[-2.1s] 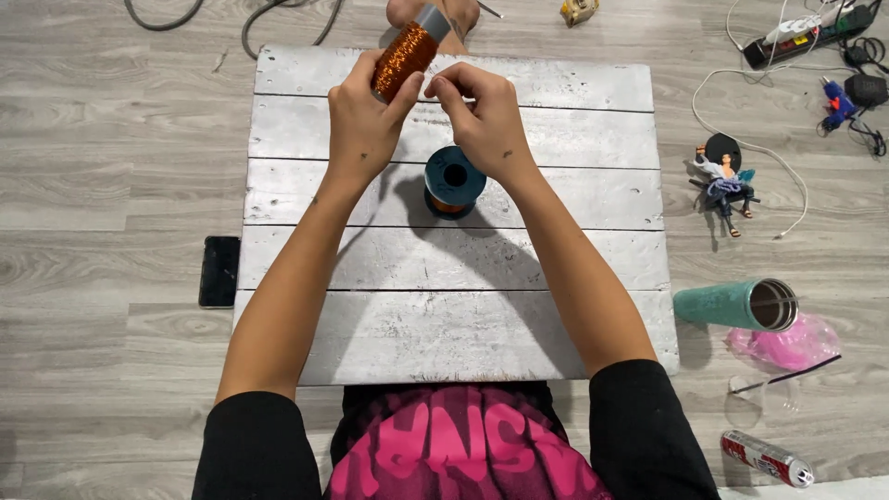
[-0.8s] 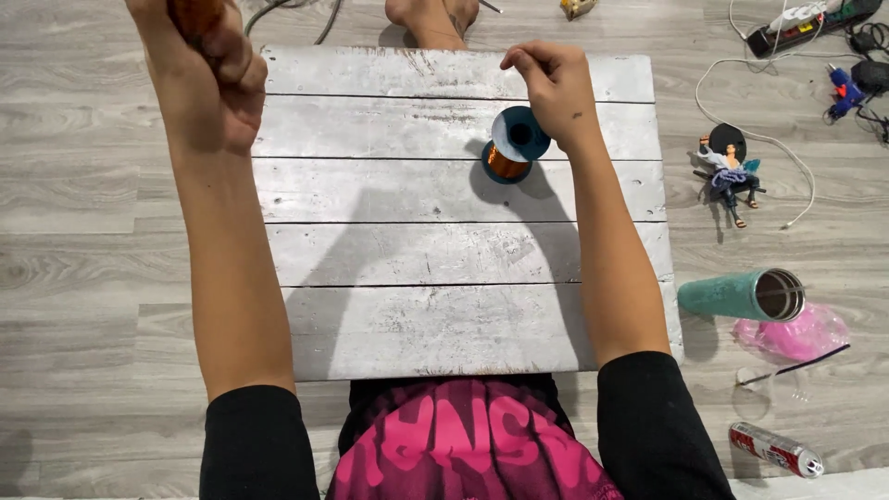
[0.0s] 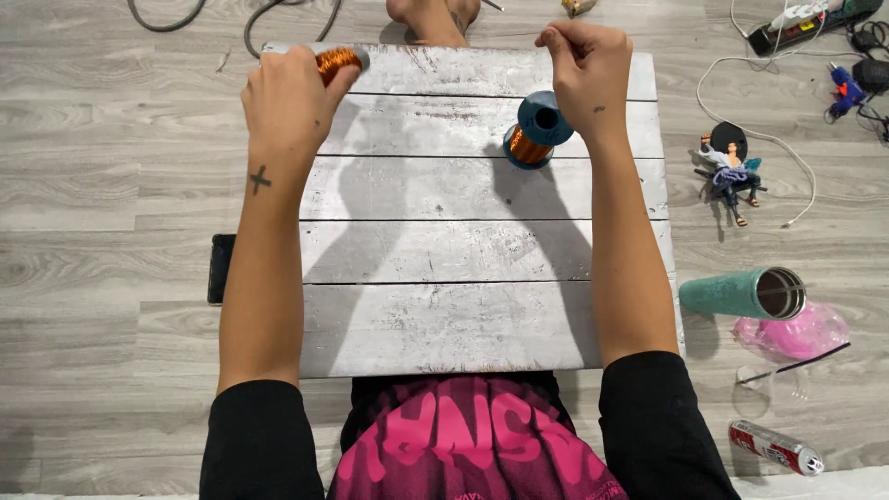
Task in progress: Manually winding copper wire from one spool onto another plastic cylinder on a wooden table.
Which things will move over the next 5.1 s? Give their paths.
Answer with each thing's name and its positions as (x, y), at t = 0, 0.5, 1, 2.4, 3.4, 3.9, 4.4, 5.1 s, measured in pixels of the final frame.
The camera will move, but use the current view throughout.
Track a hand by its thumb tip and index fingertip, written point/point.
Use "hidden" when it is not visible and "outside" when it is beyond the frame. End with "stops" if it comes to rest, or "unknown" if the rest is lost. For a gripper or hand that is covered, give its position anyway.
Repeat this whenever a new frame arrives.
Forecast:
gray plastic tube wound with copper wire: (331, 64) (274, 8) (300, 9) (305, 33) (299, 46) (273, 11) (270, 9) (365, 35)
left hand: (354, 70)/(311, 82) outside outside outside/(330, 13) outside/(317, 32) outside outside/(287, 1) (405, 30)/(393, 72)
right hand: (545, 30)/(535, 41) (519, 46)/(509, 54) (525, 50)/(515, 58) (543, 40)/(533, 49) (629, 36)/(617, 4) (703, 58)/(685, 51) (767, 56)/(759, 36) (421, 56)/(410, 24)

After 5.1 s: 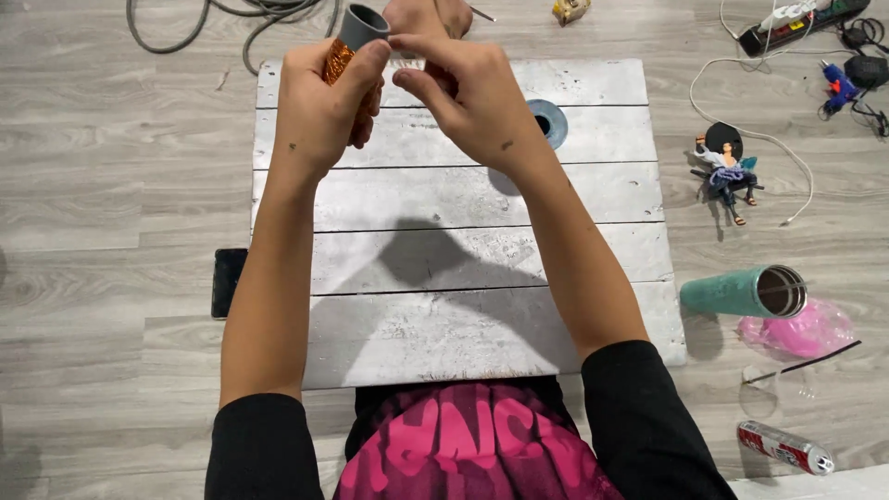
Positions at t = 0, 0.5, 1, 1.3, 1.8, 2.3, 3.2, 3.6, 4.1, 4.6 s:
gray plastic tube wound with copper wire: (346, 58) (373, 79) (379, 99) (384, 150) (419, 289) (417, 270) (350, 169) (423, 139) (417, 125) (408, 163)
left hand: (384, 52)/(375, 91) (390, 78)/(372, 58) (379, 144)/(360, 84) (356, 148)/(360, 128) (360, 143)/(360, 127) (410, 295)/(390, 269) (365, 192)/(362, 126) (439, 135)/(447, 114) (401, 142)/(398, 92) (431, 186)/(439, 148)

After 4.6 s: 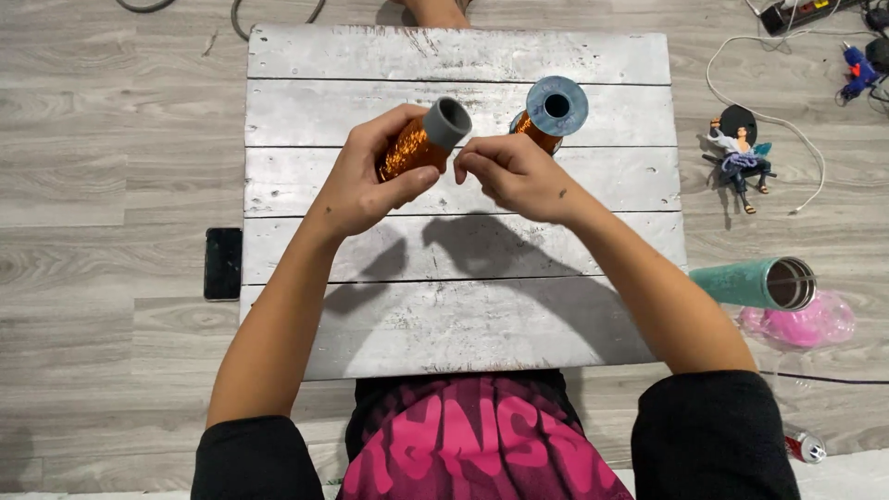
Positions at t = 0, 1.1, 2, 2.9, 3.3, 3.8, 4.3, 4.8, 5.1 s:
gray plastic tube wound with copper wire: (415, 147) (403, 229) (431, 239) (431, 246) (437, 163) (441, 250) (445, 140) (478, 223) (460, 124)
blue spool of copper wire: (547, 118) (547, 118) (547, 118) (547, 118) (547, 118) (547, 118) (547, 118) (524, 154) (534, 158)
left hand: (440, 175)/(450, 130) (407, 246)/(418, 211) (445, 235)/(439, 227) (444, 252)/(436, 232) (442, 169)/(438, 137) (443, 256)/(447, 237) (436, 138)/(426, 124) (480, 240)/(481, 206) (472, 141)/(459, 122)
right hand: (471, 155)/(459, 178) (466, 195)/(457, 191) (504, 150)/(501, 160) (485, 190)/(481, 197) (471, 206)/(468, 200) (515, 167)/(502, 165) (479, 189)/(478, 188) (545, 138)/(529, 132) (516, 71)/(508, 69)

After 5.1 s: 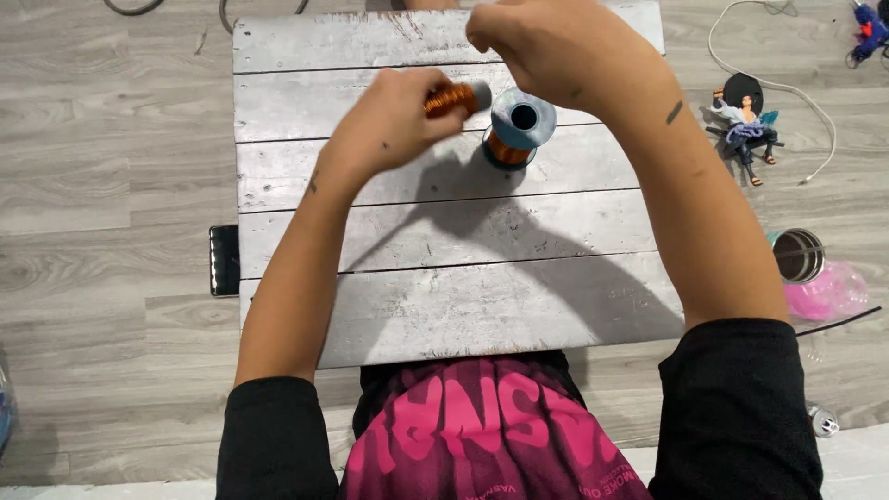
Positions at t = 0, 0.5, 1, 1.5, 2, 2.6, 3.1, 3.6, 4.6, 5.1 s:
gray plastic tube wound with copper wire: (444, 101) (331, 12) (431, 127) (421, 73) (464, 134) (443, 121) (456, 125) (401, 84) (421, 88) (411, 90)
left hand: (458, 118)/(444, 100) outside (441, 142)/(425, 122) (404, 43)/(419, 51) (473, 153)/(460, 108) (443, 137)/(481, 100) (448, 163)/(461, 59) (413, 117)/(380, 57) (434, 124)/(413, 67) (416, 115)/(397, 69)
right hand: (495, 40)/(488, 38) (501, 53)/(499, 79) (493, 29)/(499, 39) (486, 139)/(471, 143) (491, 106)/(496, 106) (501, 129)/(480, 117) (498, 58)/(486, 68) (441, 140)/(435, 140) (452, 137)/(458, 145) (477, 165)/(500, 173)

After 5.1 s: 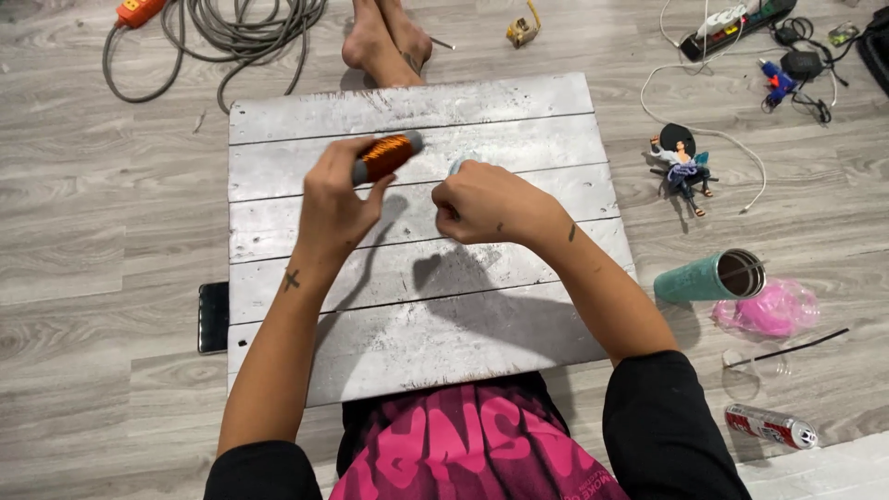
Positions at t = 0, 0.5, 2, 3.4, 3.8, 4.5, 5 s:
gray plastic tube wound with copper wire: (386, 157) (405, 222) (391, 180) (402, 195) (411, 213) (402, 178) (379, 174)
left hand: (391, 177)/(373, 142) (395, 240)/(404, 196) (395, 208)/(390, 162) (400, 219)/(398, 178) (406, 241)/(409, 194) (398, 204)/(397, 159) (382, 203)/(372, 152)
right hand: (446, 215)/(466, 221) (446, 135)/(434, 141) (436, 177)/(426, 176) (443, 151)/(431, 154) (448, 136)/(436, 140) (449, 193)/(430, 193) (433, 193)/(418, 193)

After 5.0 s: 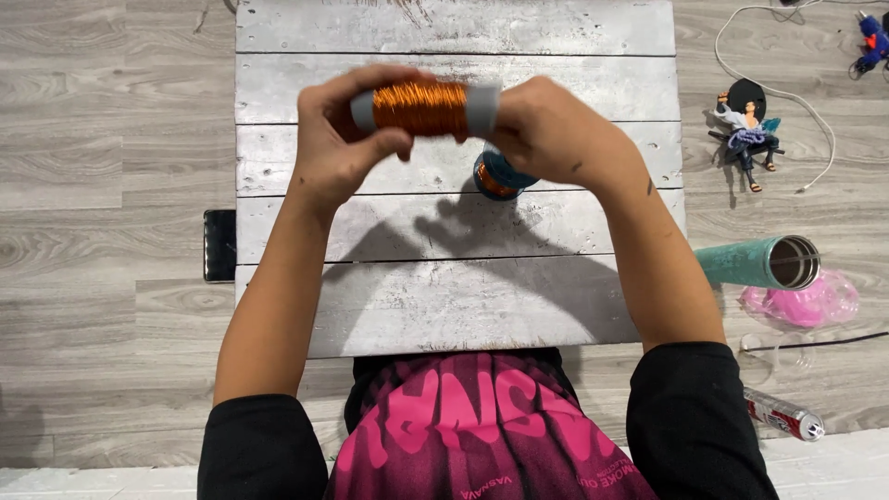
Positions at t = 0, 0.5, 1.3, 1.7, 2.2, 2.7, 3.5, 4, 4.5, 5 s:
gray plastic tube wound with copper wire: (422, 110) (445, 108) (419, 90) (434, 103) (456, 141) (453, 140) (445, 117) (416, 92) (460, 173) (441, 126)
left hand: (423, 149)/(416, 79) (438, 138)/(440, 79) (415, 127)/(410, 61) (427, 136)/(424, 74) (448, 180)/(449, 119) (453, 170)/(451, 113) (448, 146)/(434, 93) (417, 130)/(401, 73) (443, 200)/(449, 140) (448, 156)/(438, 103)
right hand: (482, 138)/(463, 137) (484, 176)/(474, 174) (521, 139)/(492, 133) (528, 165)/(502, 160) (508, 124)/(493, 122) (490, 168)/(476, 163) (485, 182)/(476, 184) (467, 170)/(458, 171) (496, 108)/(487, 113) (492, 137)/(480, 136)

